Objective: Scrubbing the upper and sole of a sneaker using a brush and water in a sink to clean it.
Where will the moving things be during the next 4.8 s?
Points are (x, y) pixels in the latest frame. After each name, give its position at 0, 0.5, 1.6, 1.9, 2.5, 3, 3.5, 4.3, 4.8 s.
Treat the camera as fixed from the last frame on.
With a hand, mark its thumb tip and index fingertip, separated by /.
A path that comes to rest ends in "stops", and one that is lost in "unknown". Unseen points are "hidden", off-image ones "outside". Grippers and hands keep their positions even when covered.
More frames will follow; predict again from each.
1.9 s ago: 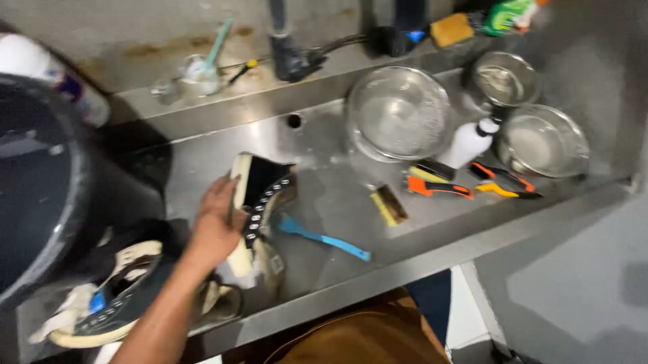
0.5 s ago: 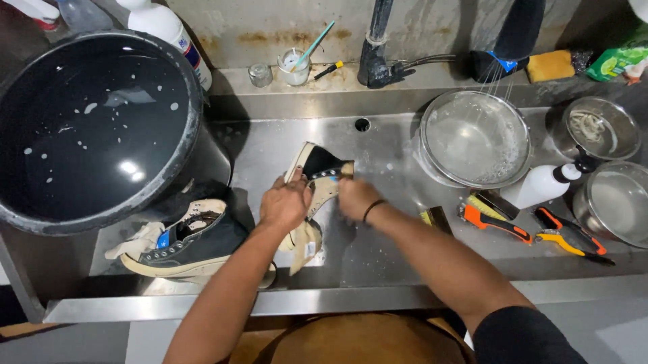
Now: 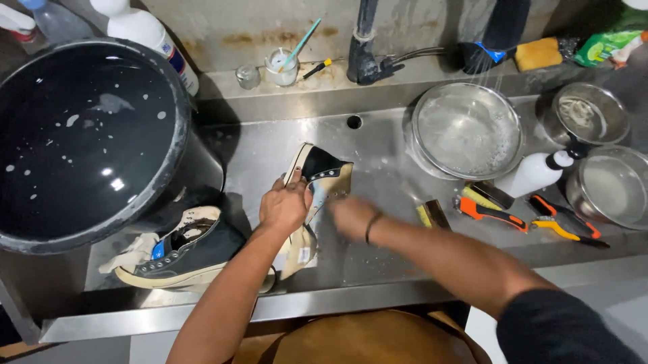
black high-top sneaker with cream sole: (309, 200) (317, 191) (314, 194) (317, 198) (319, 193) (321, 192) (325, 195) (336, 173) (339, 179)
blue long-handled scrub brush: (326, 198) (328, 222) (364, 196) (362, 190) (323, 201) (364, 205) (415, 210) (357, 185) (350, 181)
left hand: (307, 194)/(303, 183) (313, 187)/(307, 180) (314, 186)/(307, 177) (314, 189)/(308, 180) (314, 187)/(309, 183) (318, 189)/(315, 179) (324, 192)/(318, 186) (332, 146)/(332, 120) (370, 142)/(368, 131)
right hand: (335, 210)/(337, 218) (342, 227)/(338, 233) (369, 219)/(362, 217) (362, 214)/(361, 214) (335, 214)/(338, 218) (368, 197)/(366, 198) (434, 211)/(418, 207) (376, 209)/(368, 197) (356, 187)/(358, 200)

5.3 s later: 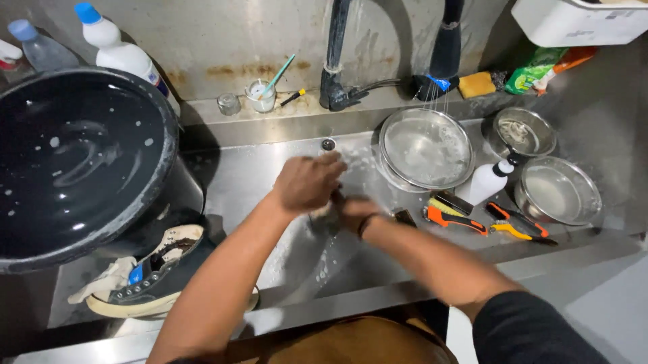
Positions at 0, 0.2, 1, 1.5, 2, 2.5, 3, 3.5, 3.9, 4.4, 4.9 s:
black high-top sneaker with cream sole: (324, 202) (322, 205) (322, 192) (333, 181) (335, 177) (334, 177) (331, 177) stops
blue long-handled scrub brush: (322, 216) (320, 223) (345, 208) (344, 217) (344, 227) (344, 227) (342, 229) (344, 230) (348, 234) hidden hidden
left hand: (335, 183)/(337, 172) (327, 190)/(329, 179) (344, 194)/(345, 191) (361, 186)/(356, 187) (364, 179)/(360, 181) (366, 178)/(362, 176) (364, 178)/(361, 176) (364, 180)/(359, 179) (358, 179)/(359, 180) (357, 181)/(358, 181) (359, 186)/(357, 180)
right hand: (337, 208)/(342, 213) (330, 223)/(331, 221) (336, 233)/(336, 236) (356, 239)/(363, 244) (357, 248)/(360, 246) (359, 254)/(362, 248) (356, 241)/(361, 240) (354, 238)/(354, 240) (358, 246)/(357, 246) (343, 233)/(347, 232) (344, 226)/(348, 226)

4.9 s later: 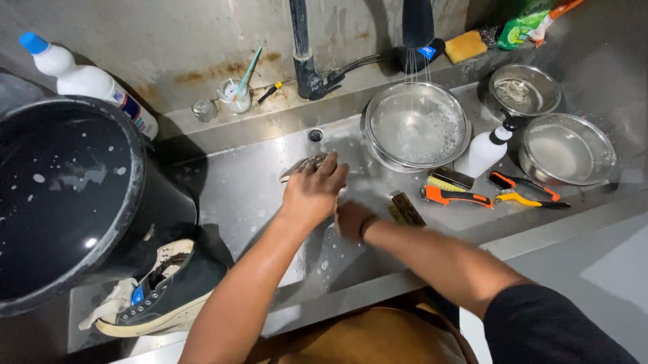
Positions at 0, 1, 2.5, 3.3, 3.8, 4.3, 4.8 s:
black high-top sneaker with cream sole: (310, 174) (315, 190) (324, 201) (322, 197) (320, 191) (320, 194) (309, 191)
blue long-handled scrub brush: hidden hidden (337, 202) (338, 221) (339, 216) (340, 223) (362, 234)
left hand: (342, 177)/(339, 170) (317, 187)/(315, 172) (330, 176)/(332, 165) (329, 183)/(335, 176) (327, 180)/(331, 176) (331, 179)/(331, 174) (304, 172)/(306, 159)
right hand: (343, 215)/(348, 214) (319, 198)/(319, 205) (331, 222)/(339, 220) (332, 223)/(335, 222) (335, 215)/(337, 223) (335, 230)/(335, 232) (373, 240)/(378, 246)

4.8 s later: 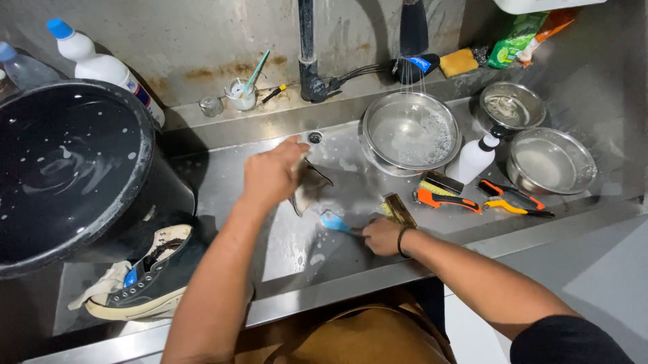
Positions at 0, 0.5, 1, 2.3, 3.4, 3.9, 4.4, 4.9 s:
black high-top sneaker with cream sole: (306, 182) (296, 169) (301, 168) (303, 168) (306, 197) (301, 192) (311, 193) (308, 193)
blue long-handled scrub brush: (354, 231) (368, 228) (368, 228) (421, 149) hidden hidden (329, 217) (330, 215)
left hand: (302, 164)/(305, 151) (291, 147)/(293, 130) (299, 136)/(304, 122) (308, 147)/(303, 128) (330, 169)/(326, 158) (333, 170)/(331, 162) (323, 170)/(319, 157) (334, 170)/(331, 159)
right hand: (364, 237)/(369, 244) (403, 300)/(382, 269) unknown

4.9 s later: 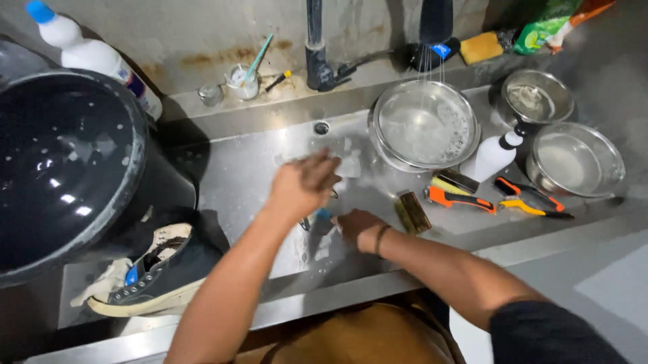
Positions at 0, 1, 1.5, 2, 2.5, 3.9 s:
black high-top sneaker with cream sole: (312, 200) (311, 192) (303, 182) (294, 209) (295, 210) (290, 203)
blue long-handled scrub brush: (334, 219) (361, 228) (414, 167) (315, 194) (314, 215) (402, 163)
left hand: (340, 175)/(337, 164) (321, 168)/(315, 144) (301, 150)/(285, 132) (299, 169)/(292, 157) (300, 164)/(293, 157) (294, 205)/(279, 168)
right hand: (341, 232)/(342, 232) (376, 234)/(371, 227) (426, 180)/(409, 170) (323, 204)/(323, 207) (317, 226)/(325, 234) (414, 173)/(402, 170)

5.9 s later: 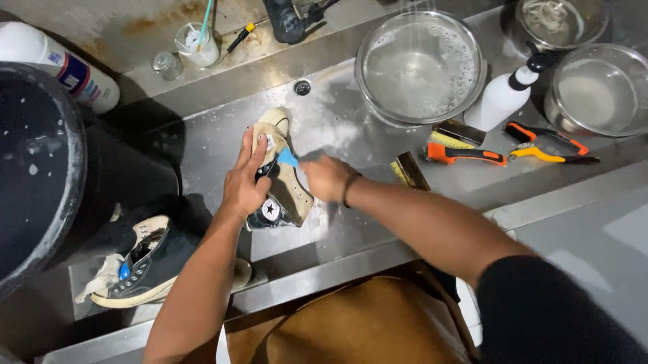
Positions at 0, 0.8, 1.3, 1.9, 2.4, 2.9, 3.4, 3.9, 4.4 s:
black high-top sneaker with cream sole: (277, 174) (284, 172) (288, 176) (291, 166) (288, 162) (287, 162) (284, 168) (282, 163) (285, 156)
blue long-handled scrub brush: (300, 166) (317, 204) (315, 164) (315, 153) (335, 207) (316, 156) (320, 207) (317, 189) (314, 171)
left hand: (266, 180)/(267, 137) (278, 179)/(282, 137) (287, 175)/(292, 133) (290, 167)/(294, 128) (288, 163)/(288, 124) (288, 162)/(287, 122) (283, 160)/(277, 115) (278, 164)/(280, 123) (283, 164)/(286, 123)
right hand: (311, 192)/(311, 193) (327, 210)/(327, 210) (332, 182)/(322, 179) (328, 176)/(330, 176) (336, 192)/(330, 185) (317, 167)/(324, 166) (326, 200)/(320, 194) (305, 200)/(307, 196) (330, 192)/(329, 194)

